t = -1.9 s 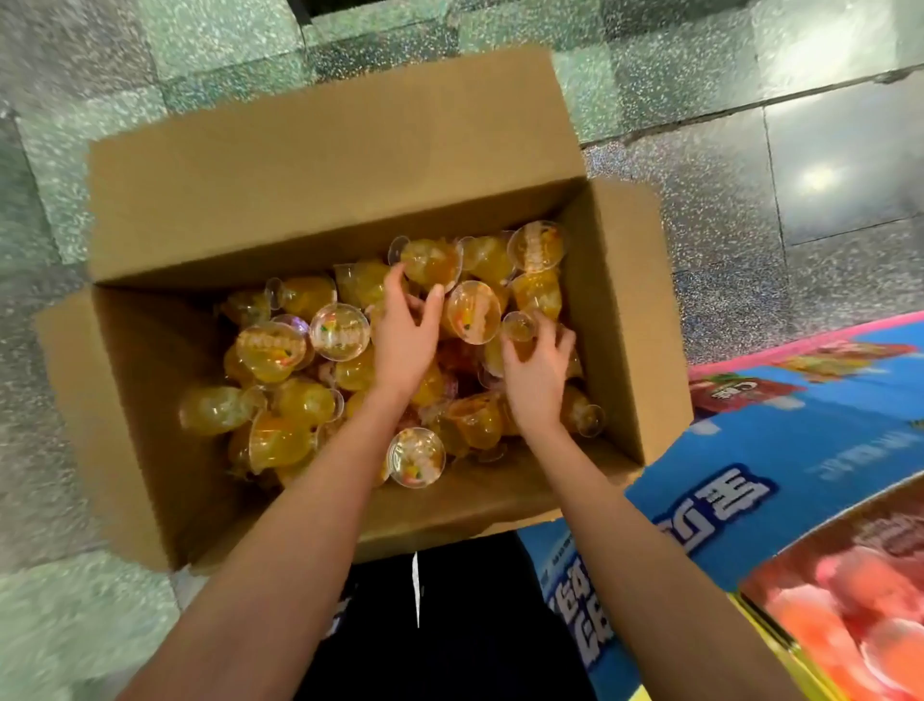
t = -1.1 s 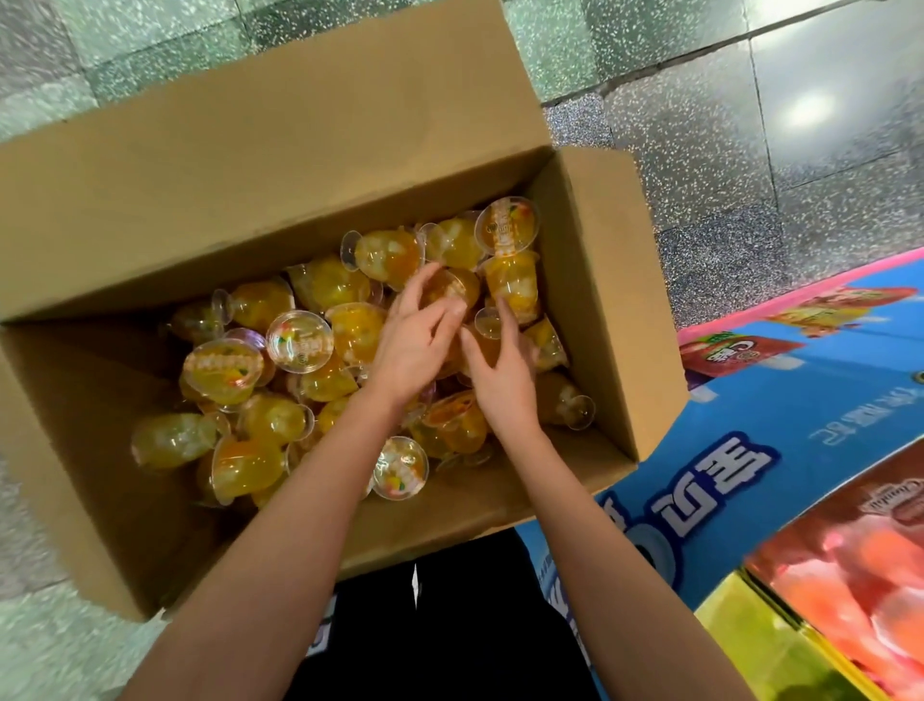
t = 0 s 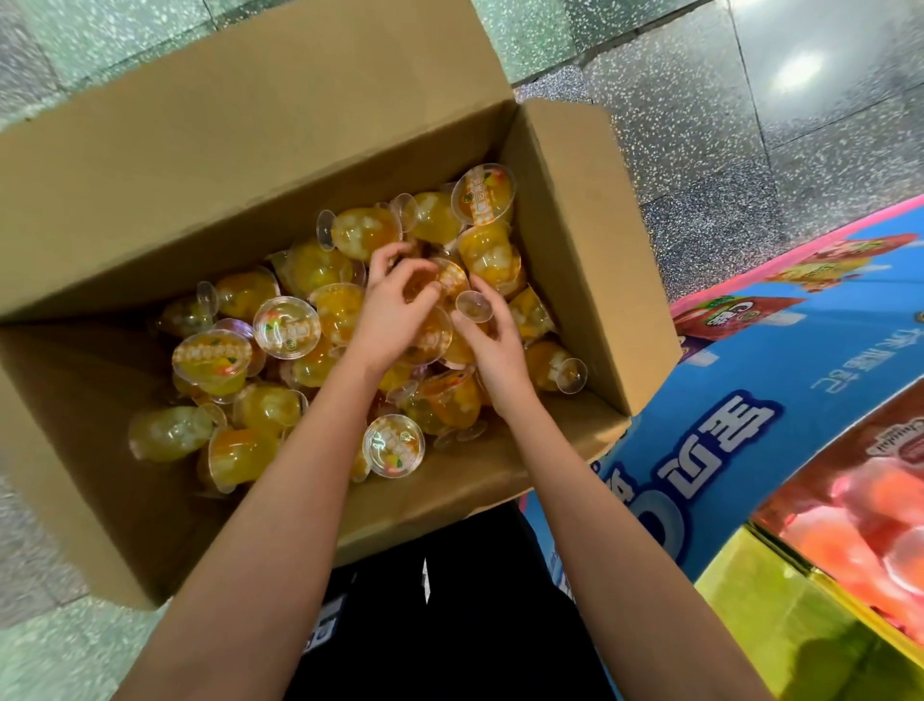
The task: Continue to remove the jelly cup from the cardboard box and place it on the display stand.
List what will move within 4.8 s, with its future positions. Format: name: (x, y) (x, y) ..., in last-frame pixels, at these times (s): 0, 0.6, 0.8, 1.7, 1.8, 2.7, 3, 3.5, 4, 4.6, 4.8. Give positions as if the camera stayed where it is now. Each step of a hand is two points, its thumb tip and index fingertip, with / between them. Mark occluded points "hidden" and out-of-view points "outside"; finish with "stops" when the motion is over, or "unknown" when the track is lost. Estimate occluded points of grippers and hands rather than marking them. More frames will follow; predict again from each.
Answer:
orange jelly cup: (465, 332) (475, 406) (470, 472) outside outside outside outside outside outside outside outside
orange jelly cup: (427, 334) (413, 410) (397, 460) outside outside outside outside outside outside outside outside
orange jelly cup: (440, 279) (442, 341) (442, 388) outside outside outside outside outside outside outside outside
left hand: (439, 284)/(441, 275) (432, 338)/(446, 316) (422, 380)/(440, 377) outside outside outside outside outside outside outside outside
right hand: (452, 313)/(466, 275) (456, 382)/(469, 330) (449, 450)/(467, 381) outside outside outside outside outside outside outside outside

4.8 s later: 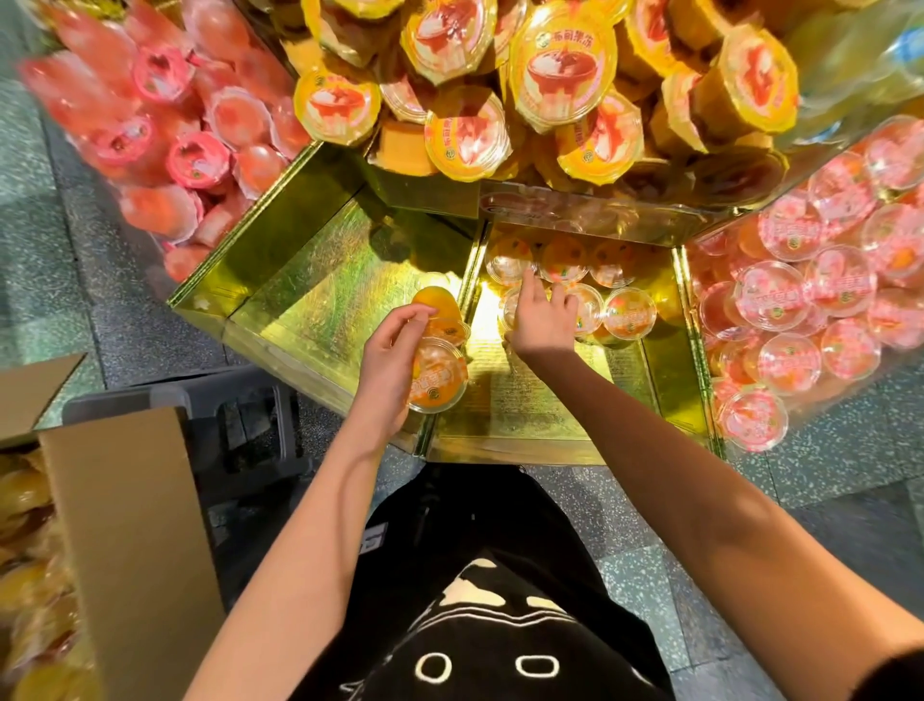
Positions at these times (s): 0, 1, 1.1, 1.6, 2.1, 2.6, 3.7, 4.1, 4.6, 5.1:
orange jelly cup: (435, 374) (497, 442) (500, 444) (531, 443) (540, 387) (555, 376) (582, 368) (590, 358) stops
orange jelly cup: (439, 312) (531, 383) (537, 391) (582, 406) (632, 386) (631, 361) (642, 364) stops
left hand: (423, 316)/(435, 311) (535, 375)/(526, 335) (536, 377)/(530, 346) (551, 371)/(557, 380) (557, 387)/(545, 368) (564, 373)/(546, 348) (592, 375)/(566, 331) (597, 361)/(576, 330) (577, 372)/(557, 341) (429, 406)/(405, 366)
right hand: (512, 332)/(533, 266) (538, 397)/(525, 357) (550, 397)/(533, 360) (566, 439)/(573, 360) (615, 409)/(642, 357) (628, 398)/(641, 352) (643, 429)/(680, 395) (644, 422)/(677, 388) (640, 427)/(670, 390) (539, 412)/(562, 360)

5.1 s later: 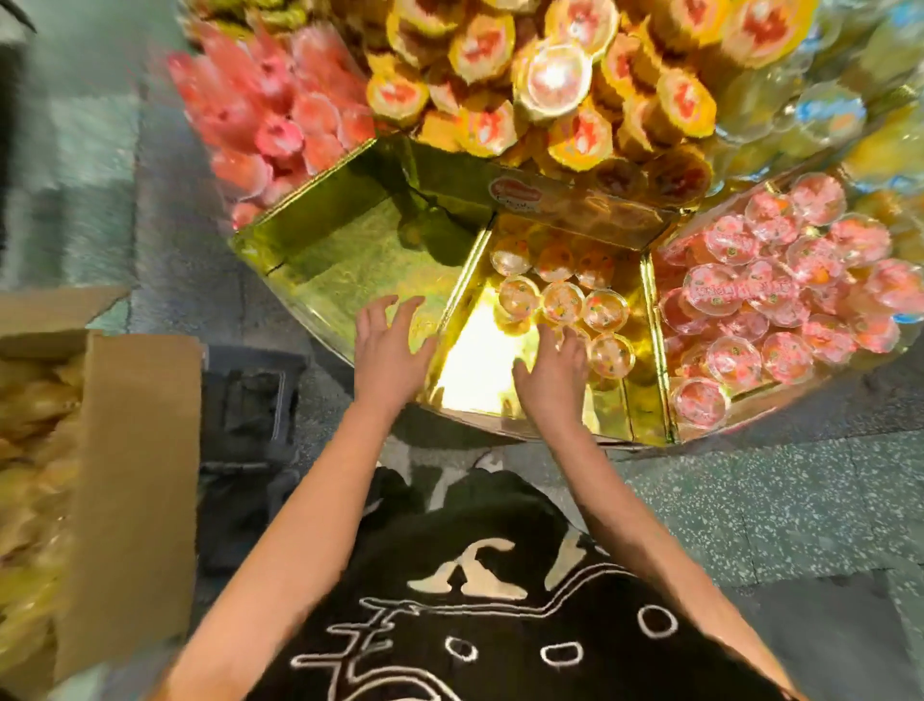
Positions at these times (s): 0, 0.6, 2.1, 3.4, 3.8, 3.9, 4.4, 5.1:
orange jelly cup: hidden hidden (86, 472) outside outside (34, 451) (188, 417) (510, 335)
orange jelly cup: hidden hidden (74, 444) outside outside outside (156, 382) (486, 293)
orange jelly cup: hidden hidden hidden outside outside (18, 494) (221, 466) (538, 385)
left hand: (425, 334)/(411, 299) (72, 438)/(30, 414) (46, 474)/(66, 482) outside outside outside (150, 373)/(140, 362) (483, 291)/(468, 290)
right hand: (515, 356)/(540, 318) (164, 413)/(174, 360) (58, 447)/(74, 434) outside outside outside/(26, 421) (257, 401)/(251, 387) (580, 359)/(576, 328)

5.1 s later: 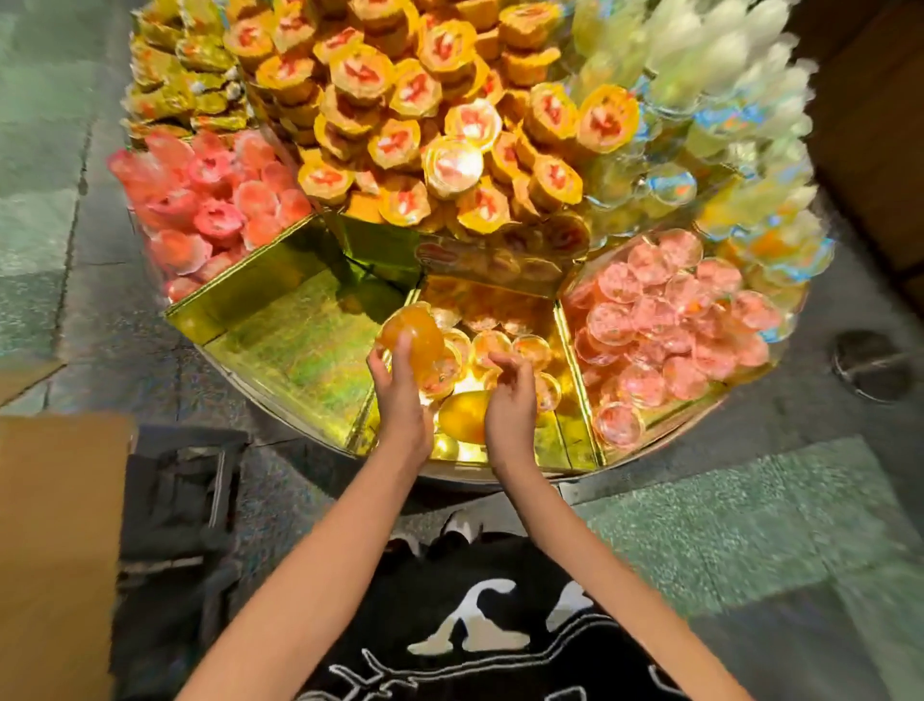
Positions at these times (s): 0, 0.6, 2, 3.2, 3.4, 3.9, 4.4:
orange jelly cup: (437, 374) (428, 361) (380, 392) (434, 379) (434, 392) (429, 387) (420, 378)
orange jelly cup: (413, 338) (410, 329) (374, 361) (497, 375) (511, 385) (524, 415) (521, 409)
orange jelly cup: (465, 416) (449, 400) (455, 387) stops
left hand: (408, 335)/(397, 337) (406, 321)/(401, 326) (376, 349)/(355, 348) (456, 397)/(454, 357) (451, 412)/(446, 367) (436, 406)/(421, 360) (402, 404)/(416, 355)
right hand: (500, 390)/(494, 362) (454, 407)/(465, 373) (440, 397)/(463, 370) (489, 391)/(496, 346) (499, 402)/(512, 355) (512, 435)/(525, 388) (506, 428)/(521, 384)

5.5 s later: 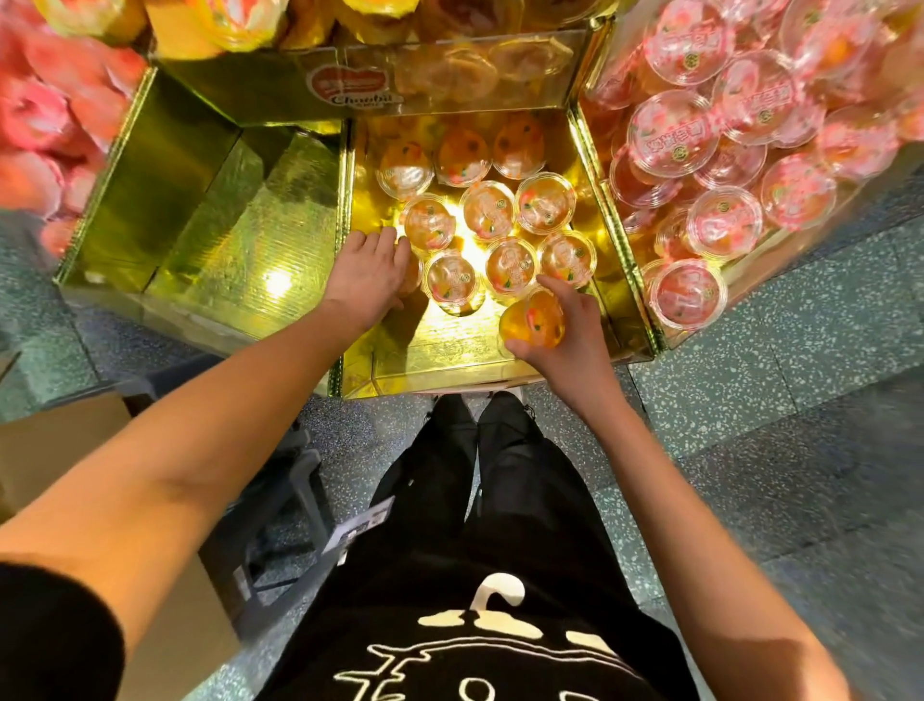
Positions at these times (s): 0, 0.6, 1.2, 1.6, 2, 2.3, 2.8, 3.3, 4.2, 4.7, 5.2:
orange jelly cup: (531, 324) (535, 326) (438, 332) (391, 335) (385, 330) stops
left hand: (401, 307)/(393, 241) (414, 302)/(390, 245) (361, 350)/(325, 309) (311, 355)/(279, 323) (324, 361)/(292, 329) (305, 364)/(268, 329) (187, 427)/(127, 397) outside (5, 636)/outside (66, 599)/(16, 613) (28, 606)/(34, 611)
right hand: (512, 344)/(537, 280) (515, 344)/(535, 287) (433, 372)/(429, 309) (419, 376)/(400, 330) (406, 365)/(389, 302) (390, 360)/(388, 277) (241, 372)/(249, 292) (2, 581)/outside (13, 599)/outside (52, 586)/(9, 584) (54, 590)/(14, 592)

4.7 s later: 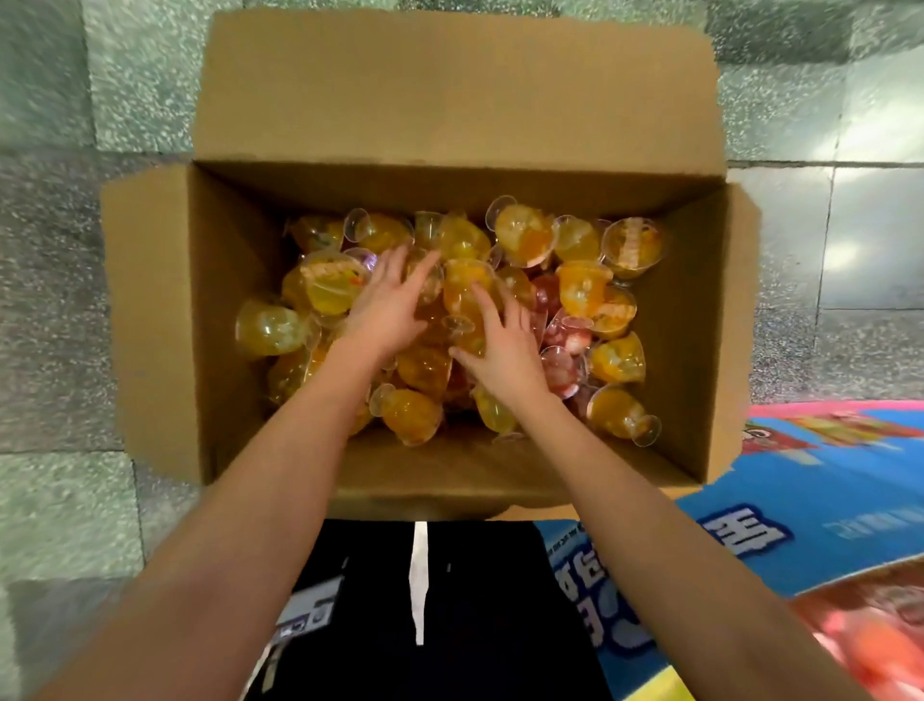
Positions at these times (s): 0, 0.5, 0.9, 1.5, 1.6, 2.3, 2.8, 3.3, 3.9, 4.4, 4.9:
orange jelly cup: (423, 278) (420, 277) (419, 293) (430, 307) (431, 310) (441, 366) (430, 514) outside outside outside outside
orange jelly cup: (468, 286) (468, 286) (468, 286) (470, 285) (473, 284) (485, 316) (520, 484) outside outside outside outside
orange jelly cup: (469, 337) (466, 341) (461, 340) (469, 351) (467, 354) (492, 383) (490, 567) outside outside outside outside
left hand: (423, 322)/(433, 245) (438, 282)/(421, 242) (428, 255)/(419, 267) (447, 265)/(457, 250) (455, 266)/(464, 249) (470, 312)/(478, 292) (525, 466)/(540, 444) outside outside outside outside
right hand: (452, 345)/(478, 277) (446, 340)/(464, 278) (447, 328)/(458, 279) (448, 361)/(474, 286) (448, 367)/(479, 290) (478, 406)/(497, 322) (452, 614)/(531, 517) outside outside outside outside

